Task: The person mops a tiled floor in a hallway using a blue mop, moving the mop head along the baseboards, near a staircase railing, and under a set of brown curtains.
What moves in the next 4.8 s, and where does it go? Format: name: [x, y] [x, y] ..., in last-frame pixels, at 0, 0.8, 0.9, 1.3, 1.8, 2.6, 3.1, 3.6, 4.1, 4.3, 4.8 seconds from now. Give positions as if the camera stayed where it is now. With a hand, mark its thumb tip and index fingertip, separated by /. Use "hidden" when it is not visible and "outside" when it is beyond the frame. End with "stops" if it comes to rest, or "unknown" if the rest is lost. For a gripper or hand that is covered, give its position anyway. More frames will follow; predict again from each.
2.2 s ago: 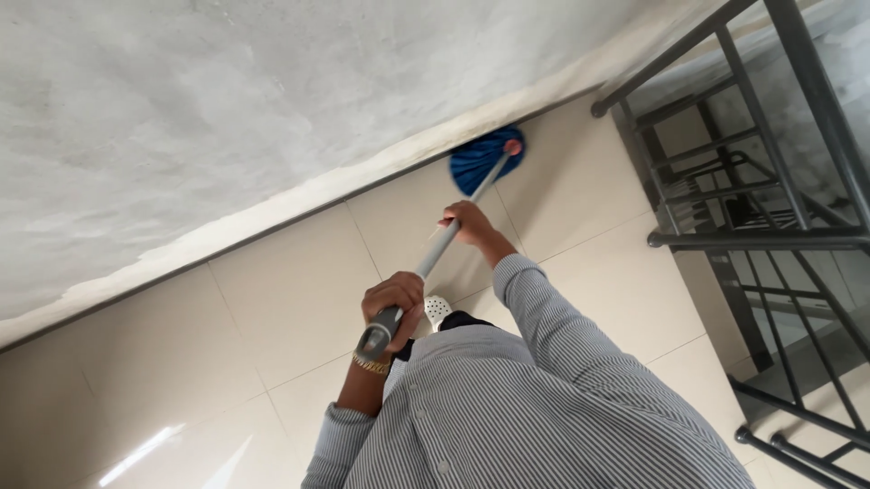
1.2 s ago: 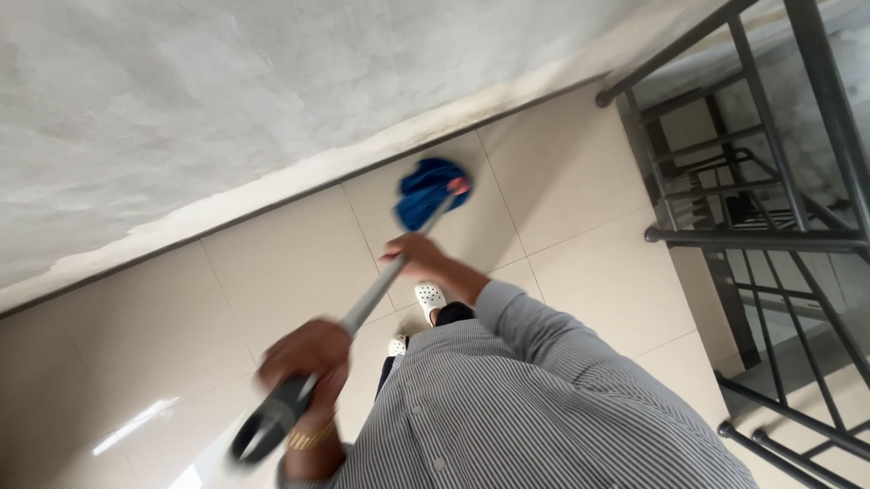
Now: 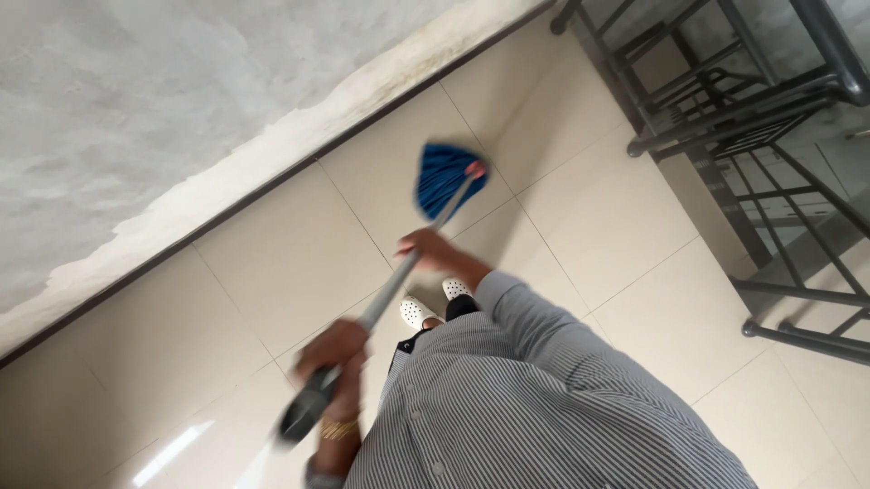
blue mop with grey handle: [405, 269] [367, 357] [384, 333] [476, 256] [293, 423] [410, 307] [289, 319] [299, 332] [302, 354] [308, 309] [189, 488]
left hand: [363, 350]/[351, 357] [351, 477]/[341, 481] [359, 453]/[347, 456] [458, 339]/[442, 346] outside [364, 413]/[352, 416] [260, 450]/[243, 463] [256, 488]/outside outside [285, 441]/[264, 458] outside
right hand: [398, 258]/[411, 258] [354, 365]/[355, 362] [372, 336]/[376, 332] [461, 251]/[465, 247] [283, 422]/[287, 417] [407, 281]/[411, 279] [294, 303]/[299, 302] [302, 308]/[306, 308] [306, 328]/[312, 327] [310, 287]/[319, 286] [250, 450]/[230, 460]

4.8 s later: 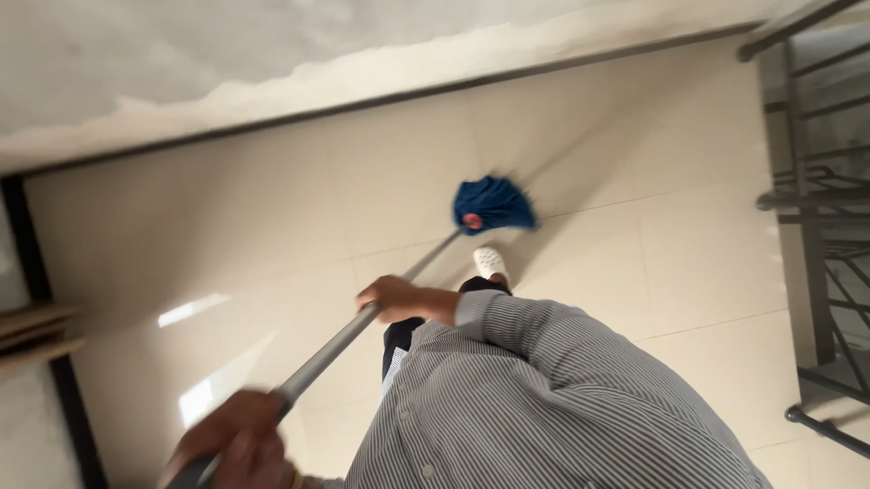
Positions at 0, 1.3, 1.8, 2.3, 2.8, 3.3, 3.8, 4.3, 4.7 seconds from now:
blue mop with grey handle: [366, 316] [286, 331] [291, 295] [360, 242] [283, 263] [401, 194] [220, 235] [328, 181] [308, 242]
left hand: [246, 428]/[246, 414] outside/[173, 466] [263, 372]/[230, 338] [301, 307]/[294, 299] [294, 340]/[280, 334] [360, 264]/[359, 256] [190, 326]/[178, 320] [253, 249]/[250, 241] [190, 275]/[187, 267]
right hand: [379, 315]/[359, 316] [321, 317]/[304, 321] [318, 282]/[304, 282] [374, 233]/[366, 232] [280, 256]/[277, 250] [404, 176]/[405, 176] [237, 221]/[237, 218] [349, 167]/[352, 162] [346, 241]/[347, 237]

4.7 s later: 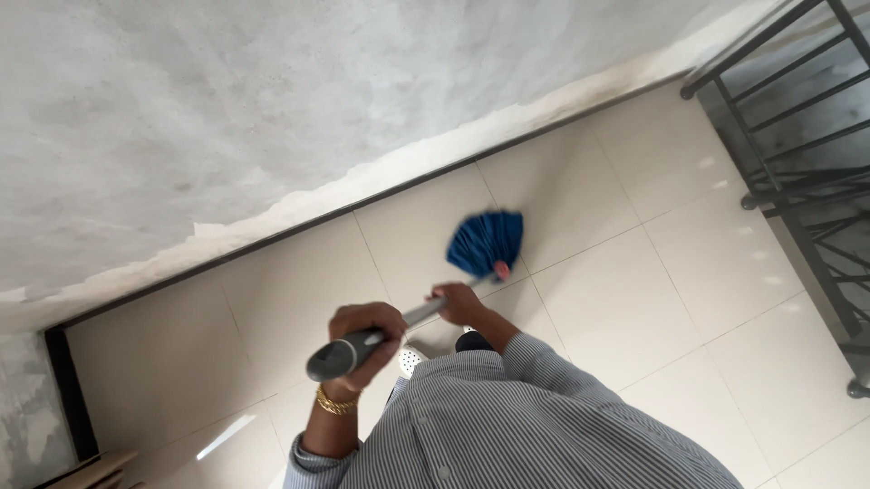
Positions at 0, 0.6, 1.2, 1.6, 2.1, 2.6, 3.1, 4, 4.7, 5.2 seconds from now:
blue mop with grey handle: [431, 307] [332, 334] [475, 316] [387, 374] outside outside outside [293, 404] [50, 473] [214, 363]
left hand: [391, 342]/[391, 335] [325, 428]/[313, 420] [446, 358]/[442, 348] [322, 453]/[316, 443] outside outside outside outside outside [98, 474]/[87, 466]
right hand: [435, 307]/[435, 302] [323, 326]/[325, 327] [482, 314]/[474, 308] [412, 357]/[408, 359] outside [275, 473]/[278, 467] outside [332, 379]/[327, 375] [106, 445]/[109, 442] [263, 332]/[262, 331]

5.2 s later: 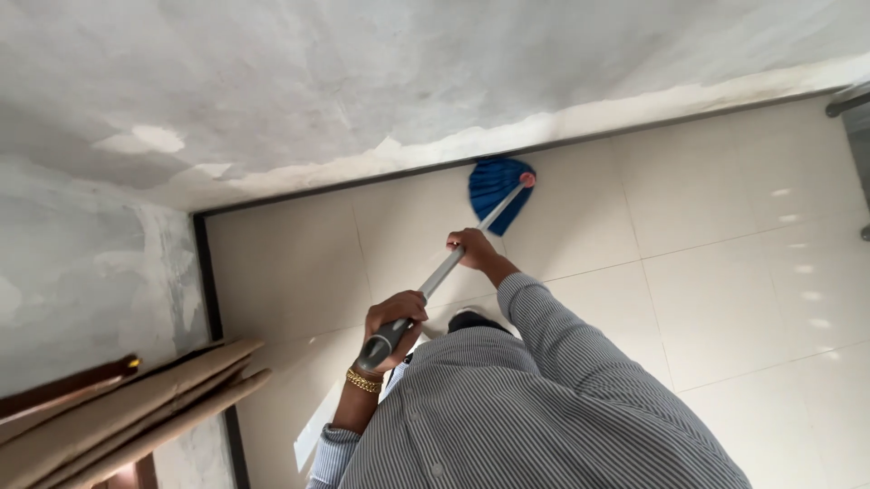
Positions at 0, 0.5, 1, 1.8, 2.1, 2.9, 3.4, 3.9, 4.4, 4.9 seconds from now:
blue mop with grey handle: [450, 261] [328, 294] [439, 241] [383, 260] [444, 224] [301, 316] [154, 365] [286, 305] [135, 364] outside
left hand: [421, 326]/[421, 316] [368, 362]/[364, 356] [426, 309]/[418, 298] [428, 325]/[424, 322] [449, 291]/[438, 283] [240, 438]/[231, 428] [120, 484]/[110, 482] [194, 396]/[193, 385] outside/[82, 484] outside
right hand: [448, 249]/[449, 247] [304, 290]/[303, 287] [427, 228]/[428, 229] [348, 261]/[352, 261] [425, 218]/[426, 219] [313, 297]/[316, 294] [172, 345]/[181, 342] [330, 285]/[323, 281] [165, 341]/[167, 342] [119, 459]/[125, 455]

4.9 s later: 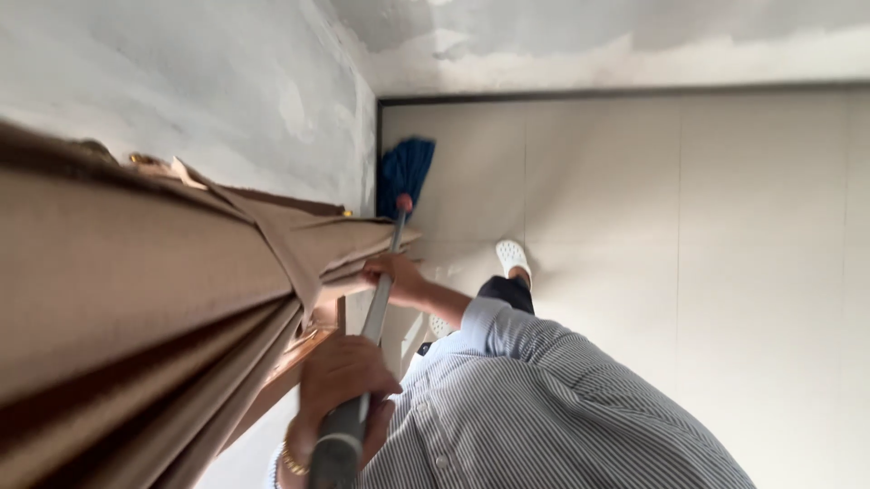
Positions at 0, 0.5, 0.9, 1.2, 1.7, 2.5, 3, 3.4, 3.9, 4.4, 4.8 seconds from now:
blue mop with grey handle: [382, 292] [380, 294] [383, 293] [365, 350] [416, 242] [460, 238] [484, 281] [510, 207] [509, 274] [497, 252] [442, 345]
left hand: [390, 400]/[388, 390] [394, 421]/[390, 416] [402, 407]/[398, 397] [366, 463]/[358, 463] [420, 340]/[411, 331] [478, 344]/[461, 339] [495, 336]/[488, 321] [551, 298]/[543, 292] [529, 359]/[519, 344] [527, 352]/[525, 342] [437, 478]/[434, 472]
right hand: [364, 279]/[366, 278] [373, 266]/[370, 266] [368, 269]/[372, 267] [351, 326]/[361, 320] [404, 215]/[409, 214] [440, 209]/[448, 209] [468, 279]/[470, 272] [478, 188]/[483, 193] [474, 254]/[486, 259] [468, 223]/[477, 226] [423, 299]/[432, 297]

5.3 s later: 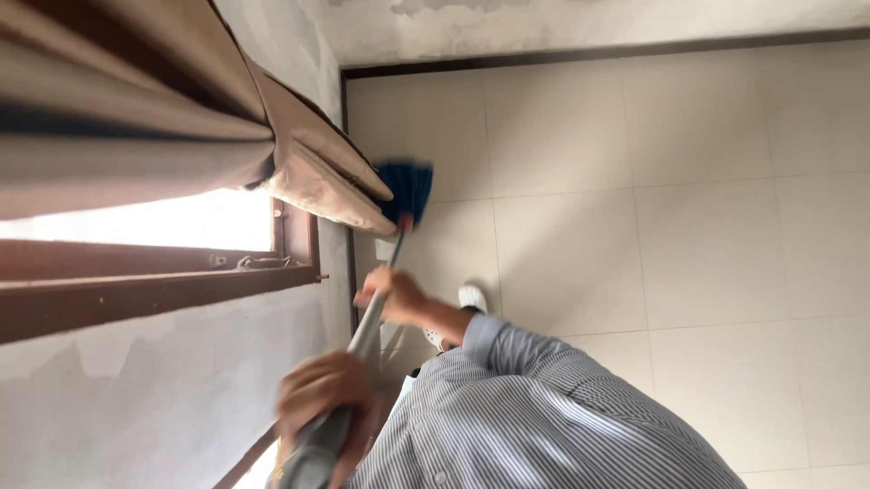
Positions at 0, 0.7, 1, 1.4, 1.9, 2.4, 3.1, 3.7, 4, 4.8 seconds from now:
blue mop with grey handle: [374, 308] [386, 339] [358, 346] [313, 468] [326, 369] [360, 450] [408, 355] [427, 391] [461, 353] [465, 369]
left hand: [380, 417]/[359, 401] [415, 463]/[407, 468] [374, 475]/[359, 468] outside outside outside outside/[403, 484] outside [475, 477]/[473, 476] outside
right hand: [356, 300]/[369, 296] [366, 316]/[381, 313] [347, 321]/[355, 315] [320, 443]/[330, 440] [318, 322]/[333, 321] [363, 413]/[371, 410] [387, 320]/[400, 316] [404, 344]/[425, 350] [432, 306]/[444, 307] [435, 315]/[452, 320]

